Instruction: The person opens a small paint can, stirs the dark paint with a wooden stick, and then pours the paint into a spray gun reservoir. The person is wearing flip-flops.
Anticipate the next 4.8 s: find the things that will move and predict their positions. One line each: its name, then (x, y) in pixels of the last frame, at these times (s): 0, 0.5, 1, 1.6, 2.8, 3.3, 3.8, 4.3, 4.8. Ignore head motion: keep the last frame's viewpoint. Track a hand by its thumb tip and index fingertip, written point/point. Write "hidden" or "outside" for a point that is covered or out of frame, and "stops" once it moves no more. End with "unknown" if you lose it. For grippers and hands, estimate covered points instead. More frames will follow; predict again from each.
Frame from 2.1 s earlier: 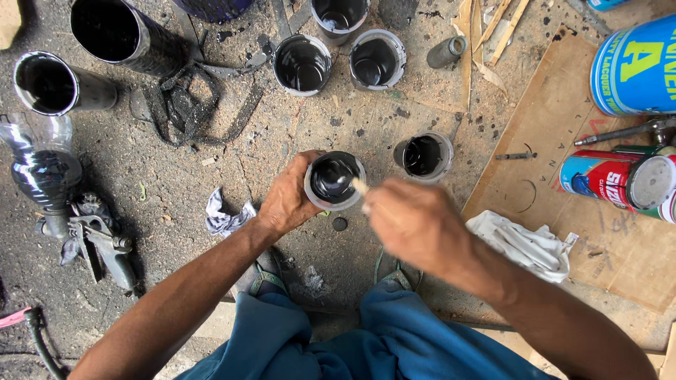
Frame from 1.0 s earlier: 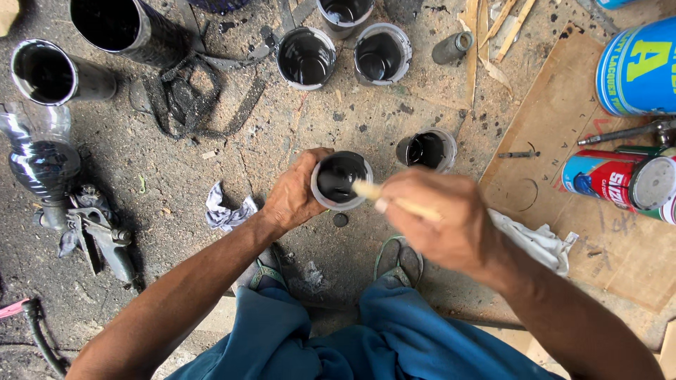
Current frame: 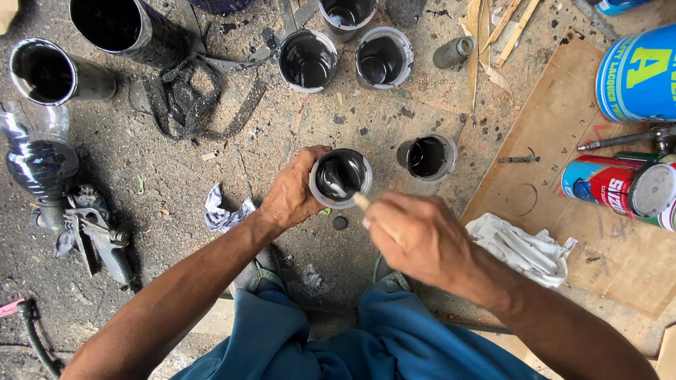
clear plastic cup of black paint: (340, 178) (342, 182) (342, 181) (326, 174) (336, 174) (348, 175) (350, 176) (350, 180) (339, 184)
wooden stirring stick: (370, 210) (366, 213) (380, 197) (376, 187) (389, 186) (406, 182) (401, 186) (403, 187) (396, 197)
small paint-stained syringe: (518, 159) (518, 159) (518, 159) (518, 159) (511, 104) (414, 153) (388, 176) (400, 171) (532, 154)
left hand: (341, 195)/(328, 162) (341, 199)/(330, 163) (340, 197)/(328, 161) (338, 198)/(322, 152) (347, 198)/(328, 145) (354, 201)/(333, 152) (354, 202)/(337, 153) (355, 206)/(336, 153) (345, 204)/(331, 159)
right hand: (383, 211)/(376, 216) (377, 213)/(370, 217) (379, 205)/(371, 210) (371, 206)/(370, 171) (513, 96)/(546, 82) (427, 146)/(480, 131) (411, 171)/(442, 172) (422, 163)/(437, 163) (542, 138)/(551, 131)

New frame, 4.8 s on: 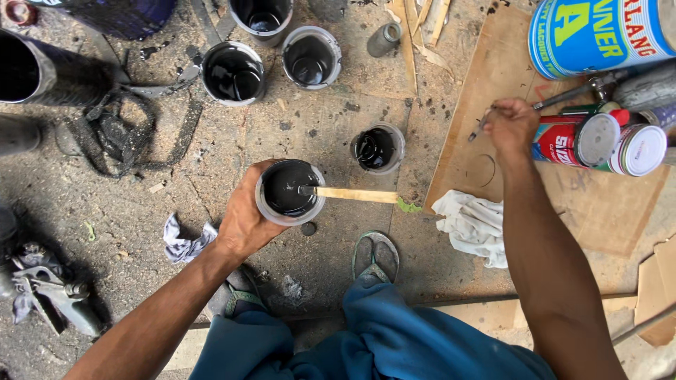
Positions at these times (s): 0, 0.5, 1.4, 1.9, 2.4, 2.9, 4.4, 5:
clear plastic cup of black paint: (290, 192) (299, 184) (302, 193) (308, 197) (309, 206) (305, 201) (304, 203) (305, 208)
wooden stirring stick: (350, 194) (350, 194) (331, 207) (333, 218) (337, 230) (339, 211) (346, 213) (340, 234)
left hand: (300, 211)/(277, 169) (307, 202)/(285, 164) (303, 210)/(286, 170) (306, 217)/(293, 176) (309, 219)/(298, 180) (304, 216)/(293, 178) (303, 222)/(292, 181) (303, 229)/(292, 184)
right hand: (489, 107)/(495, 100) (351, 223)/(332, 173) (330, 218)/(319, 216) (335, 220)/(330, 220) (335, 224)/(331, 229) (337, 211)/(333, 219) (347, 221)/(342, 222) (332, 243)/(331, 236)

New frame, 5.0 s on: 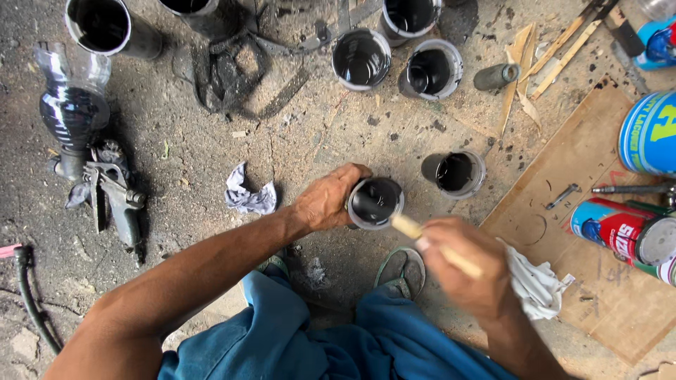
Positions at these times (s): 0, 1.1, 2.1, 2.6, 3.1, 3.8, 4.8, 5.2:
wooden stirring stick: (425, 237) (422, 232) (421, 221) (407, 233) (419, 232) (425, 226) (417, 219) (434, 215)
left hand: (368, 221)/(370, 176) (366, 214)/(368, 172) (366, 208)/(366, 170) (366, 211)/(367, 173) (364, 210)/(366, 171) (366, 210)/(367, 172) (365, 207)/(366, 169) (366, 204)/(366, 170)
right hand: (415, 243)/(414, 236) (419, 236)/(413, 232) (425, 227)/(419, 223) (419, 237)/(412, 231) (415, 231)/(413, 229) (418, 231)/(412, 227) (421, 228)/(417, 219) (430, 228)/(423, 220)

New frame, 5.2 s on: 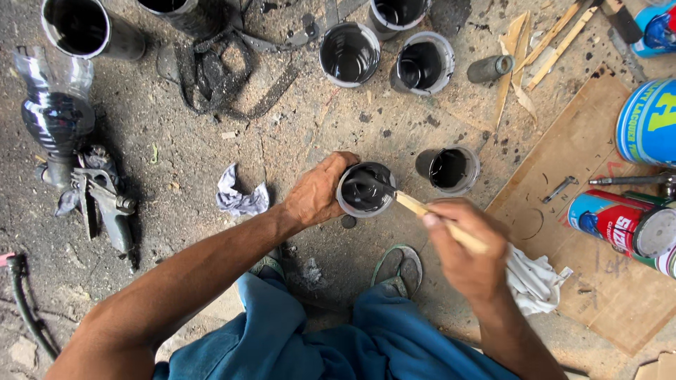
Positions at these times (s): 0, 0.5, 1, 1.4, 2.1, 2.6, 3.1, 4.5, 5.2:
wooden stirring stick: (429, 214) (411, 221) (401, 231) (414, 222) (408, 221) (403, 228) (407, 216) (419, 202) (413, 203)
left hand: (361, 203)/(360, 168) (362, 203)/(359, 169) (363, 208)/(364, 172) (362, 215)/(364, 175) (362, 208)/(363, 171) (364, 201)/(359, 162) (360, 189)/(357, 155) (356, 190)/(358, 159) (357, 192)/(361, 160)
right hand: (425, 227)/(418, 220) (418, 221)/(414, 214) (410, 236)/(398, 229) (416, 232)/(412, 229) (416, 230)/(409, 224) (413, 226)/(408, 223) (401, 216)/(396, 211) (411, 203)/(408, 203) (410, 206)/(408, 205)

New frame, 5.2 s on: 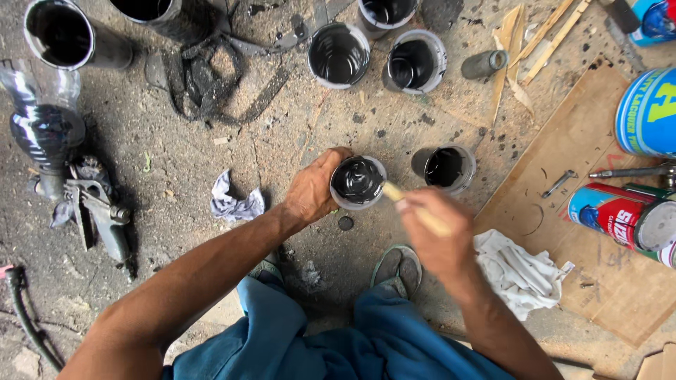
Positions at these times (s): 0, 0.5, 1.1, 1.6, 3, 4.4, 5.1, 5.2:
wooden stirring stick: (407, 203) (391, 213) (414, 205) (418, 203) (414, 206) (410, 207) (399, 209) (397, 219)
right hand: (403, 206)/(401, 205) (395, 215)/(390, 210) (401, 211)/(398, 207) (411, 206)/(405, 205) (407, 211)/(403, 208) (404, 208)/(404, 204) (401, 217)/(392, 211) (398, 222)/(388, 219)

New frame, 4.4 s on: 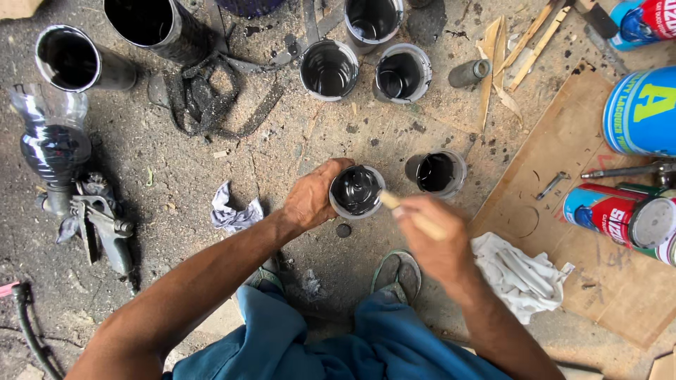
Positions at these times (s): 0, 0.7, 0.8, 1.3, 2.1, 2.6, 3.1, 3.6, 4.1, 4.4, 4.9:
clear plastic cup of black paint: (357, 192) (360, 196) (361, 200) (359, 198) (359, 179) (362, 176) (362, 179) (364, 179) (362, 178) (371, 182) (362, 178)
wooden stirring stick: (405, 211) (393, 214) (392, 224) (409, 214) (462, 219) (477, 209) (493, 210) (465, 194) (500, 199) (447, 192) (488, 194)
left hand: (352, 202)/(354, 168) (353, 206)/(358, 173) (352, 210)/(358, 175) (350, 208)/(356, 176) (361, 200)/(355, 154) (363, 200)/(355, 149) (365, 200)/(356, 150) (363, 195)/(357, 152) (362, 194)/(356, 151) (370, 197)/(363, 156) (364, 195)/(353, 150)
right hand: (399, 213)/(398, 209) (396, 222)/(386, 216) (393, 227)/(383, 223) (397, 227)/(391, 219) (484, 230)/(484, 222) (513, 220)/(511, 211) (528, 221)/(528, 205) (487, 194)/(492, 194) (526, 198)/(529, 198) (478, 182)/(480, 194) (524, 179)/(523, 188)

